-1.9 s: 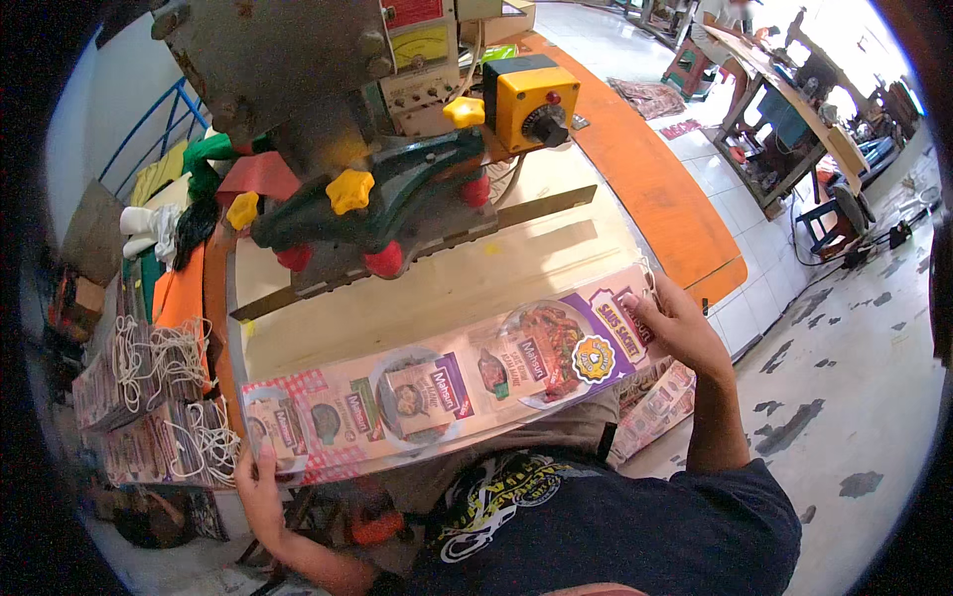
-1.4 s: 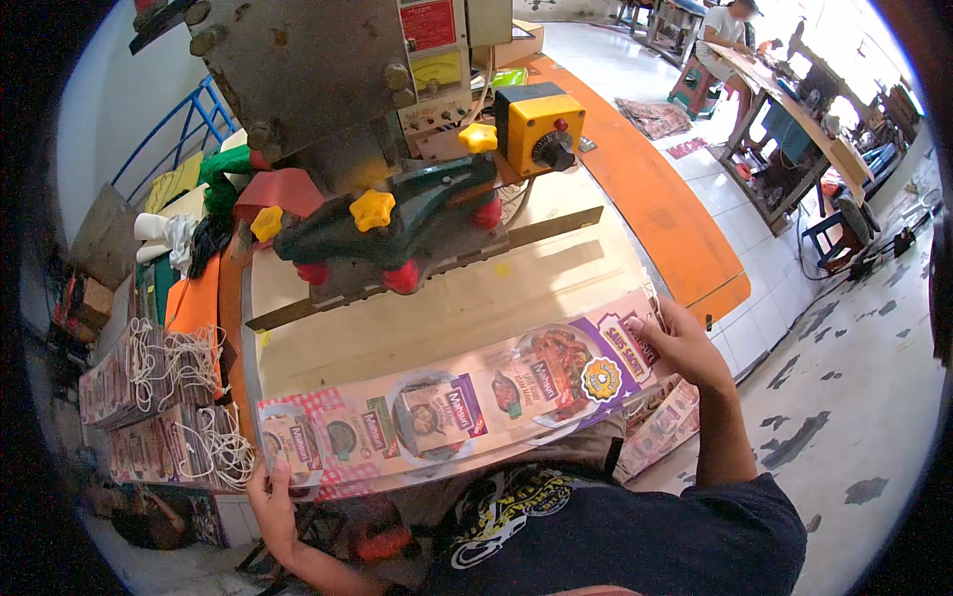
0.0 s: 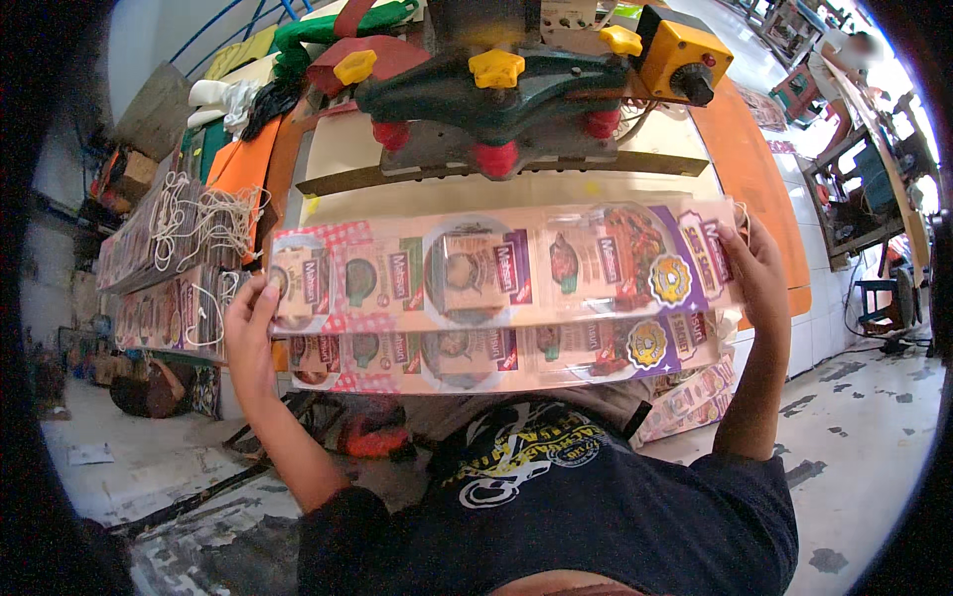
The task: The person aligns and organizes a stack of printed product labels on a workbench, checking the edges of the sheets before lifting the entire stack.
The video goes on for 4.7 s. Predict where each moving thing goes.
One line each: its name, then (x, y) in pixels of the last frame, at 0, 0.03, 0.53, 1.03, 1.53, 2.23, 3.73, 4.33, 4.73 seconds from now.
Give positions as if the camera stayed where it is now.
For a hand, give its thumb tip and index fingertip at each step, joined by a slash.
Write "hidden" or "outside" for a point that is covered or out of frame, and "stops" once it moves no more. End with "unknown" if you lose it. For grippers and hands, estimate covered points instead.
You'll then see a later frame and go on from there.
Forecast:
pink printed sachet display strip in clear plastic: (509, 268) (509, 264) (503, 226) (501, 228) (510, 232) (495, 242) (507, 232) stops
left hand: (272, 284)/(274, 271) (276, 277)/(275, 262) (313, 233)/(316, 213) (320, 243)/(323, 227) (315, 238)/(317, 223) (307, 239)/(308, 218) (305, 240)/(308, 225) stops
right hand: (724, 229)/(715, 217) (721, 225)/(712, 214) (697, 202)/(692, 180) (686, 210)/(687, 189) (705, 203)/(714, 192) (718, 204)/(725, 221) (683, 221)/(676, 204) stops

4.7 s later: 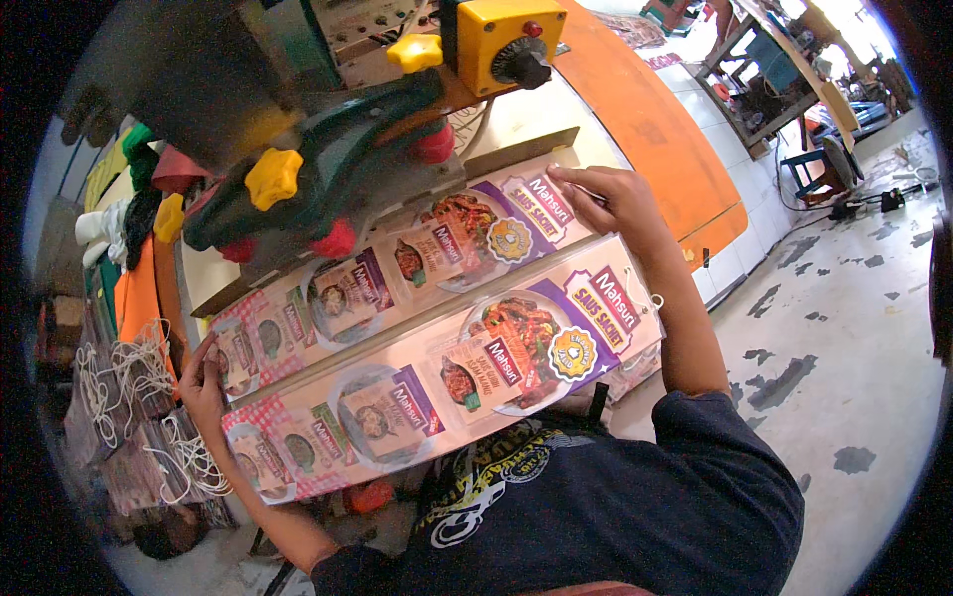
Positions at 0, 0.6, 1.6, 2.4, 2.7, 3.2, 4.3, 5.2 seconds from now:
left hand: (210, 354)/(207, 334) (221, 346)/(218, 330) stops
right hand: (570, 191)/(559, 179) (578, 183)/(568, 167) (583, 179)/(570, 163) (581, 187)/(559, 163) (577, 188)/(557, 168) (578, 185)/(555, 166) (588, 178)/(564, 156) (582, 184)/(560, 161)

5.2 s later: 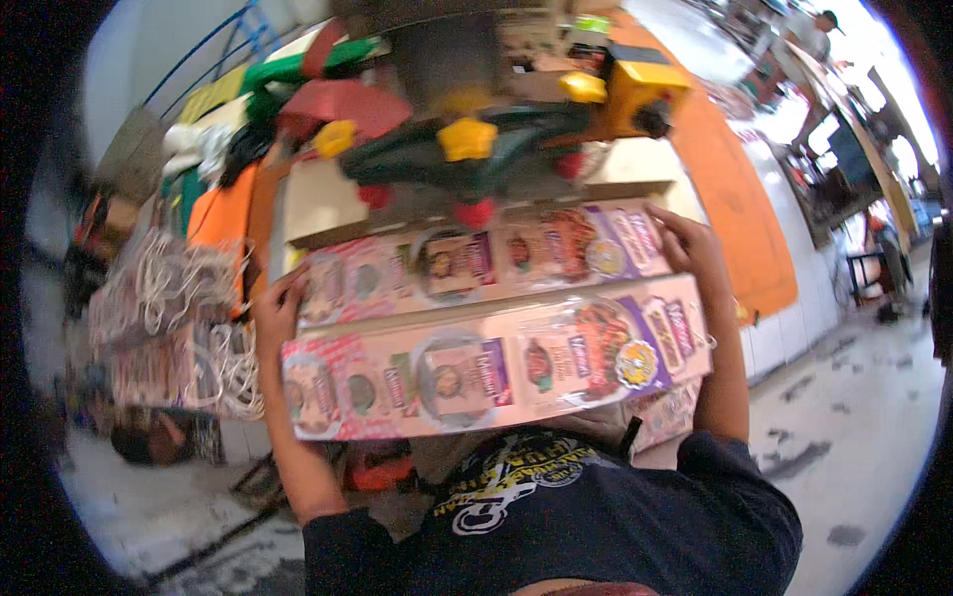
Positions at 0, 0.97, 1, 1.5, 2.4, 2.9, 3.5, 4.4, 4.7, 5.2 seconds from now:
left hand: (300, 282)/(303, 269) (296, 281)/(294, 266) (296, 280)/(294, 265) (281, 281)/(285, 270) (281, 380)/(277, 355) (288, 378)/(278, 350) (277, 322)/(275, 306) (296, 297)/(298, 277) (296, 292)/(297, 275) (307, 289)/(309, 279)
right hand: (667, 233)/(652, 209) (663, 236)/(648, 216) (663, 236)/(649, 216) (666, 238)/(651, 216) (689, 317)/(692, 319) (675, 330)/(696, 340) (692, 261)/(695, 262) (665, 237)/(660, 225) (661, 241)/(654, 225) (669, 233)/(662, 216)

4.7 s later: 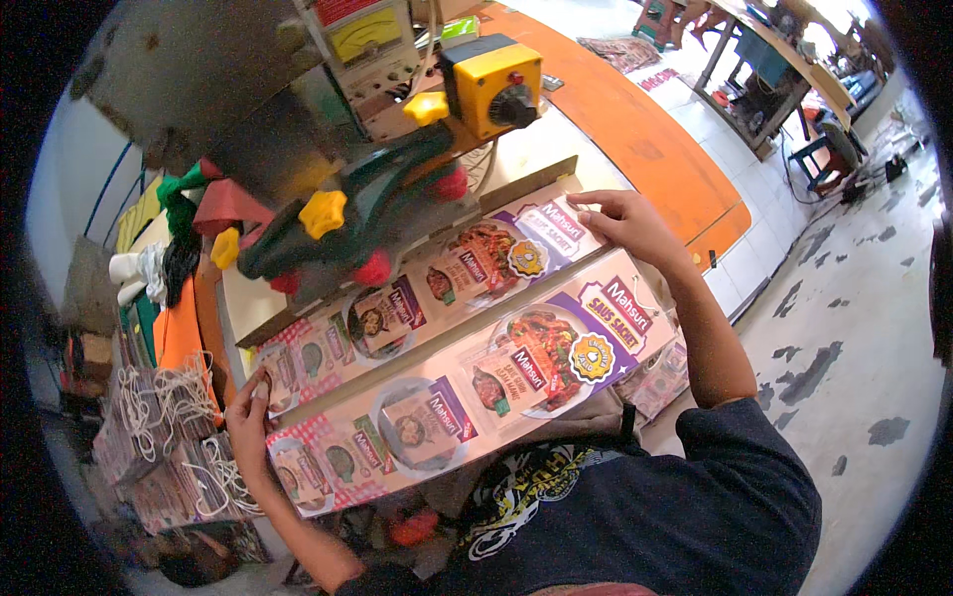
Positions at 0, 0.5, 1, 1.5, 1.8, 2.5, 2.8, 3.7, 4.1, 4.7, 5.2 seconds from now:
left hand: (262, 384)/(259, 367) (270, 378)/(271, 367) (272, 376)/(267, 357) (266, 374)/(262, 358) (264, 374)/(259, 356) (264, 376)/(260, 360) (264, 377)/(260, 362) (259, 380)/(256, 366) (262, 380)/(259, 367) (267, 380)/(267, 367) (247, 400)/(249, 389)

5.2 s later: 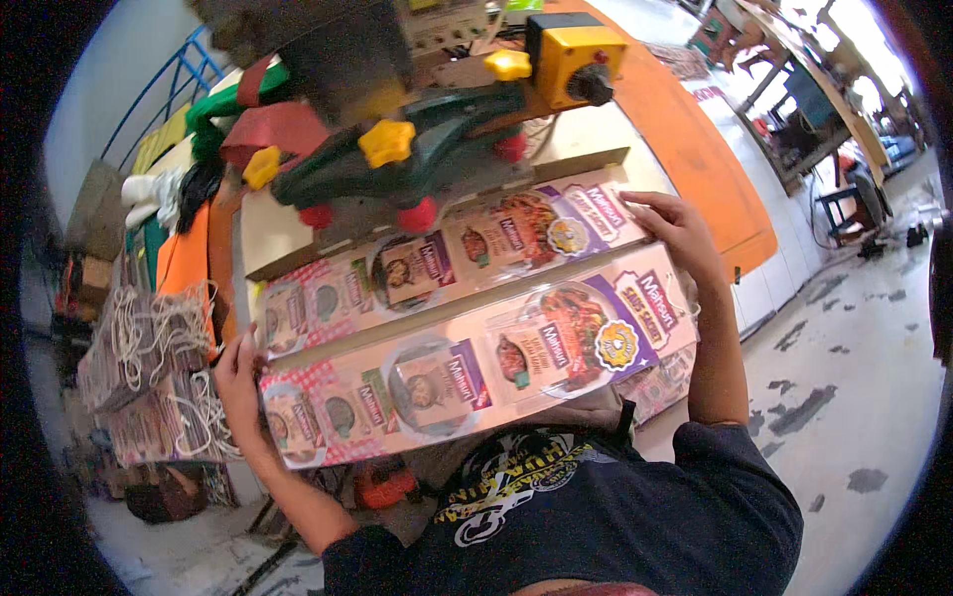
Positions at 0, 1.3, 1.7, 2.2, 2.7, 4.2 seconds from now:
left hand: (248, 338)/(251, 327) (275, 411)/(252, 354) (261, 350)/(256, 327) (266, 346)/(267, 334) (275, 345)/(276, 333) (269, 347)/(272, 344)
right hand: (639, 212)/(626, 201) (653, 257)/(649, 227) (652, 211)/(634, 205) (638, 213)/(627, 212) (642, 221)/(635, 209) (640, 227)/(632, 211)

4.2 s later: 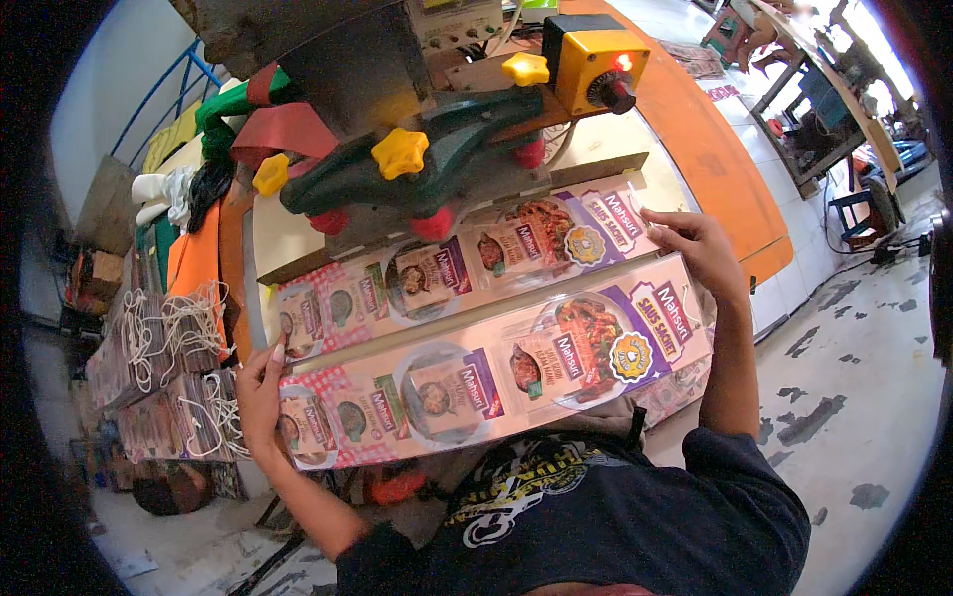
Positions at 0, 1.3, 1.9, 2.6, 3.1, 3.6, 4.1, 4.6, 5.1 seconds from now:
pink printed sachet display strip in clear plastic: (454, 268) (451, 261) (450, 260) (530, 288) (621, 295) (654, 347) (687, 332) (641, 351) (715, 312)
left hand: (279, 350)/(282, 347) (278, 317)/(276, 301) (276, 313)/(269, 293) (291, 405)/(295, 370) (367, 420)/(376, 381) (458, 419)/(475, 385) (485, 406)/(496, 378) (524, 403)/(524, 375) (531, 394)/(523, 391)
right hand: (655, 232)/(647, 215) (643, 199)/(635, 184) (655, 188)/(650, 162) (764, 189)/(761, 153) (707, 153)/(699, 100) (443, 346)/(411, 324) (434, 357)/(427, 345) (445, 323)/(421, 309) (481, 355)/(453, 343)

